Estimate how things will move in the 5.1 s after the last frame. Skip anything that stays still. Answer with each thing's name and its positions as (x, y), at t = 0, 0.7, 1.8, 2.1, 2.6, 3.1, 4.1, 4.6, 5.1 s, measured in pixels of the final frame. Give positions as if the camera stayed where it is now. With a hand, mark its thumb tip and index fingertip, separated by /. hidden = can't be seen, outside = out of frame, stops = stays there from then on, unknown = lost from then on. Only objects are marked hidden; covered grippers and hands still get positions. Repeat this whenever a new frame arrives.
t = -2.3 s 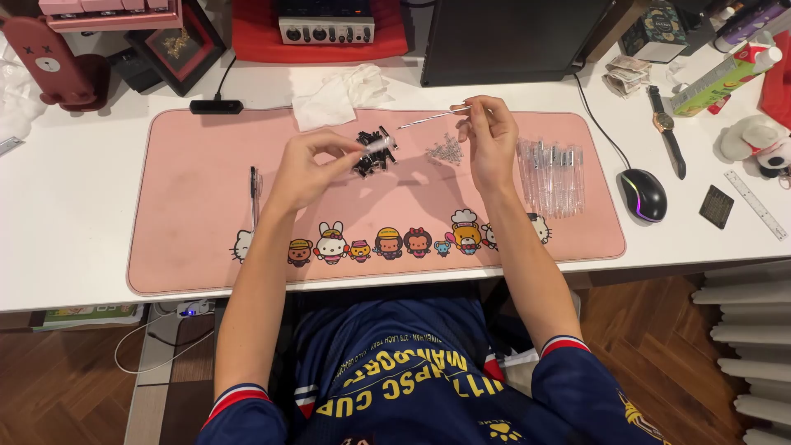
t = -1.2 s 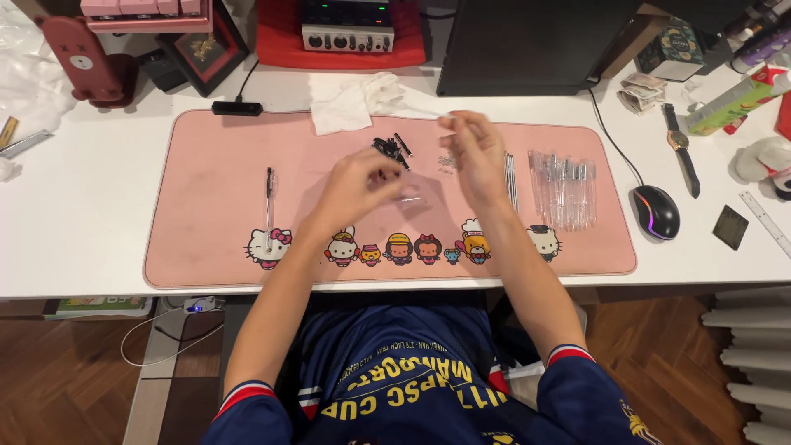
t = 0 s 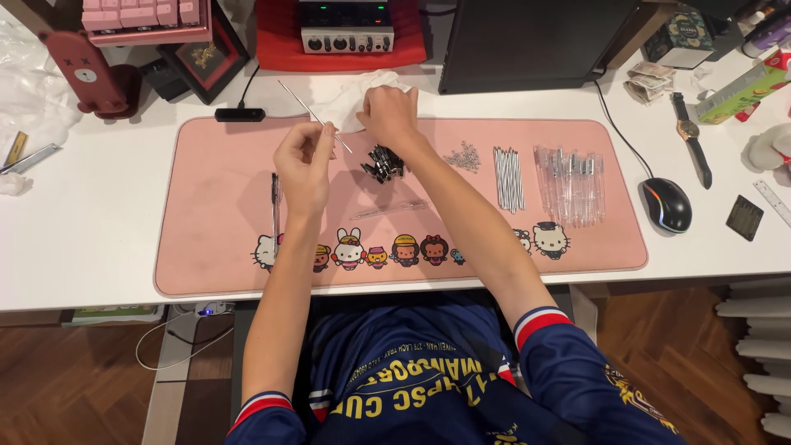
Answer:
white pen refill: (315, 116) (330, 111) (409, 150) (417, 144) (411, 144) (429, 135) (424, 138) stops
white tissue: (347, 101) (387, 85) (412, 125) (421, 121) (420, 126) (448, 111) (430, 127) (435, 127) (437, 126)
left hand: (329, 127)/(332, 139) (339, 123)/(338, 135) (415, 147)/(420, 147) (415, 153)/(423, 154) (414, 149)/(420, 147) (416, 158)/(420, 153) (422, 153)/(424, 152) (427, 160)/(427, 158) (424, 162)/(427, 157)
right hand: (361, 112)/(370, 119) (407, 87)/(422, 89) (416, 126)/(404, 134) (433, 116)/(420, 120) (422, 127)/(413, 132) (455, 106)/(447, 101) (441, 118)/(428, 125) (446, 117)/(434, 119) (448, 114)/(437, 120)

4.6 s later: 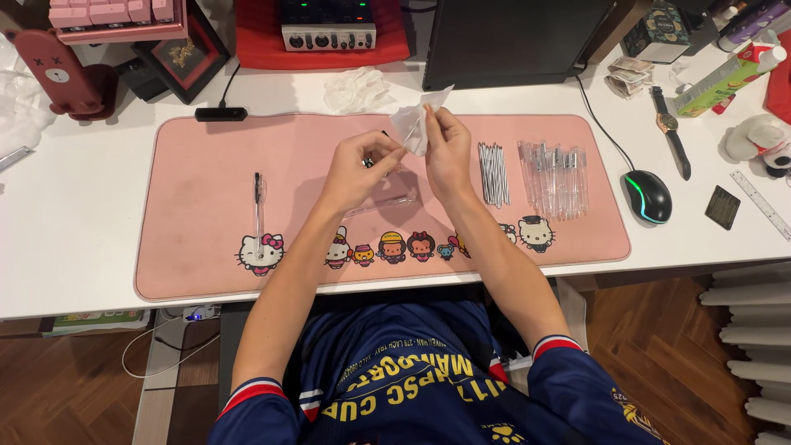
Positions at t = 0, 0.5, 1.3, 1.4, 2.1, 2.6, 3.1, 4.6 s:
white pen refill: (409, 138) (410, 137) (399, 139) (400, 139) (409, 137) hidden hidden (377, 141)
white tissue: (417, 121) (418, 120) (401, 128) (402, 126) (421, 120) (402, 130) (398, 142) (386, 159)
left hand: (408, 154)/(409, 152) (406, 156)/(409, 152) (401, 147)/(402, 145) (402, 148)/(401, 146) (403, 157)/(406, 155) (401, 143)/(399, 142) (363, 117)/(374, 118) (371, 122)/(377, 121)
right hand: (427, 111)/(416, 114) (429, 109)/(419, 115) (406, 126)/(396, 131) (410, 122)/(400, 126) (433, 110)/(422, 114) (402, 120)/(394, 132) (389, 137)/(384, 146) (376, 157)/(377, 172)

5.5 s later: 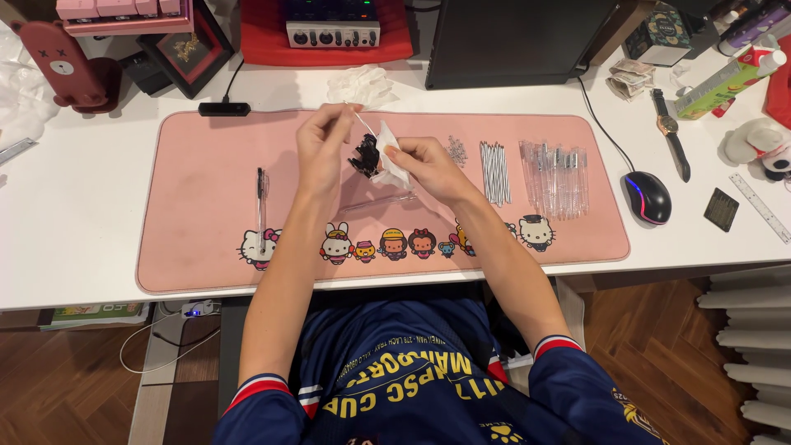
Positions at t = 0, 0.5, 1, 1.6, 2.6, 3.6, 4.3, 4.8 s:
white pen refill: (373, 133) (376, 134) (363, 127) (378, 136) (302, 105) (355, 118) (414, 123) (489, 87)
white tissue: (389, 157) (392, 156) (391, 157) (390, 156) (332, 63) (366, 97) stops
left hand: (352, 110)/(361, 107) (359, 111)/(366, 109) (338, 103)/(345, 103) (376, 120)/(383, 121) (260, 90)/(270, 84) (339, 103)/(344, 98) (373, 119)/(378, 120) (395, 215)/(390, 197)
right hand: (383, 153)/(384, 169) (384, 150)/(386, 168) (382, 151)/(385, 169) (380, 152)/(379, 170) (375, 19)/(342, 32) (370, 119)/(364, 98) (417, 129)/(408, 118) (521, 84)/(494, 78)

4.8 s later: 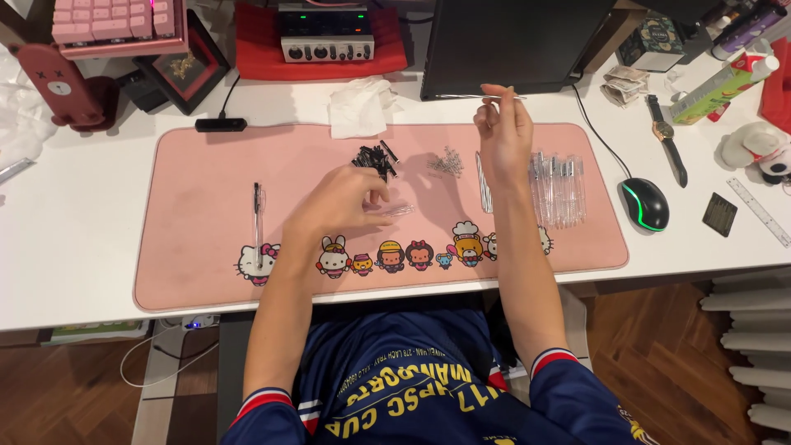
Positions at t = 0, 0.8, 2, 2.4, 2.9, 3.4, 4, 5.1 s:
white pen refill: (481, 96) (472, 97) (467, 117) (458, 121) (457, 121) (425, 139) (395, 162) (394, 159)
clear pen barrel: (379, 211) (382, 214) (392, 167) stops
left hand: (390, 224)/(386, 207) (374, 215)/(372, 218) (387, 173)/(390, 173) (387, 174)/(390, 173) (389, 175)/(391, 174) (387, 172)/(390, 175) (388, 173)/(392, 166) (400, 172)/(400, 159)
right hand: (513, 92)/(486, 87) (497, 94)/(475, 95) (496, 96)/(499, 90) (488, 100)/(494, 94) (487, 101)/(494, 95) (452, 111)/(451, 106) (420, 126)/(417, 118) (398, 155)/(403, 117)

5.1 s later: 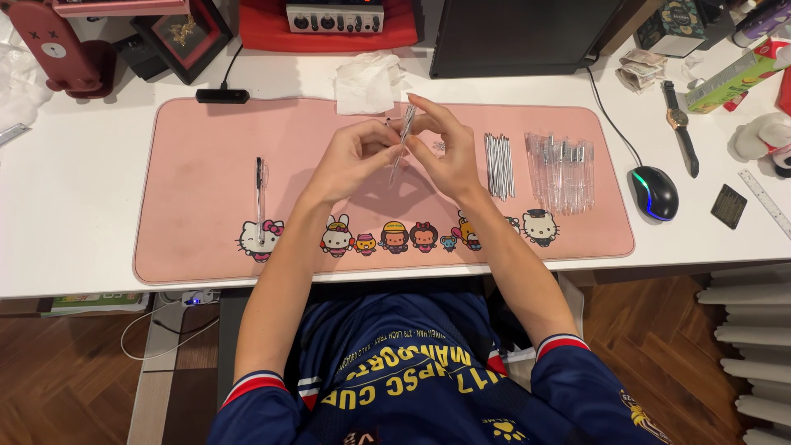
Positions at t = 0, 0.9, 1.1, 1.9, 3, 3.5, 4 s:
white pen refill: (403, 138) (424, 134) (423, 134) (420, 133) (418, 135) (418, 132) (408, 122)
clear pen barrel: (402, 143) (423, 137) (422, 136) (419, 135) (417, 137) (417, 134) (408, 122)
left hand: (408, 153)/(408, 139) (412, 167)/(419, 153) (410, 169)/(417, 153) (407, 167)/(414, 152) (408, 170)/(410, 156) (409, 171)/(407, 155) (402, 157)/(401, 153)
right hand: (407, 135)/(413, 94) (431, 117)/(440, 87) (431, 116)/(444, 89) (423, 121)/(439, 88) (420, 122)/(436, 88) (420, 122)/(434, 86) (415, 114)/(429, 73)

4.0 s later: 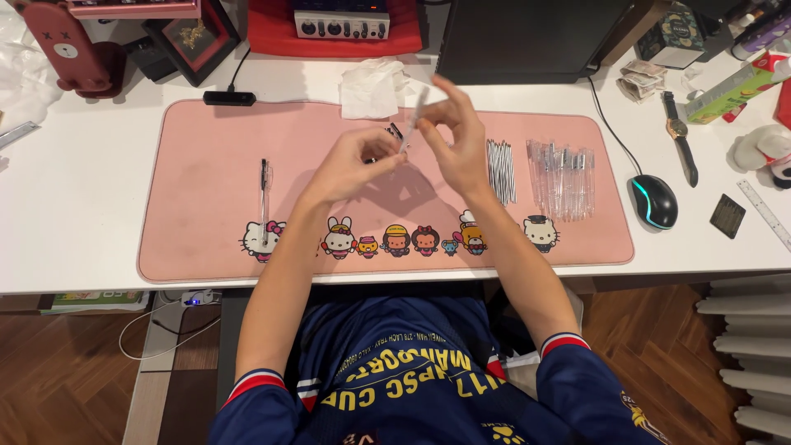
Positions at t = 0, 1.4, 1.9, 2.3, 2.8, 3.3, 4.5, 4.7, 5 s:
white pen refill: (412, 126) (363, 124) (358, 115) (358, 116) (367, 113) (372, 118) (367, 127) stops
clear pen barrel: (412, 126) (363, 124) (358, 115) (358, 116) (367, 113) (372, 118) (369, 127) stops
black pen clicker: (397, 131) (397, 131) (395, 131) (398, 130) (423, 100) (445, 98) (432, 119) stops
left hand: (405, 160)/(404, 157) (347, 135)/(348, 126) (338, 126)/(339, 122) (338, 129)/(340, 123) (344, 124)/(345, 118) (352, 127)/(354, 122) (352, 133)/(352, 123) stops
right hand: (419, 118)/(433, 78) (433, 111)/(427, 98) (405, 140)/(409, 136) (415, 139)/(420, 135) (436, 114)/(437, 107) (463, 96)/(456, 90) (449, 112)/(446, 110) stops

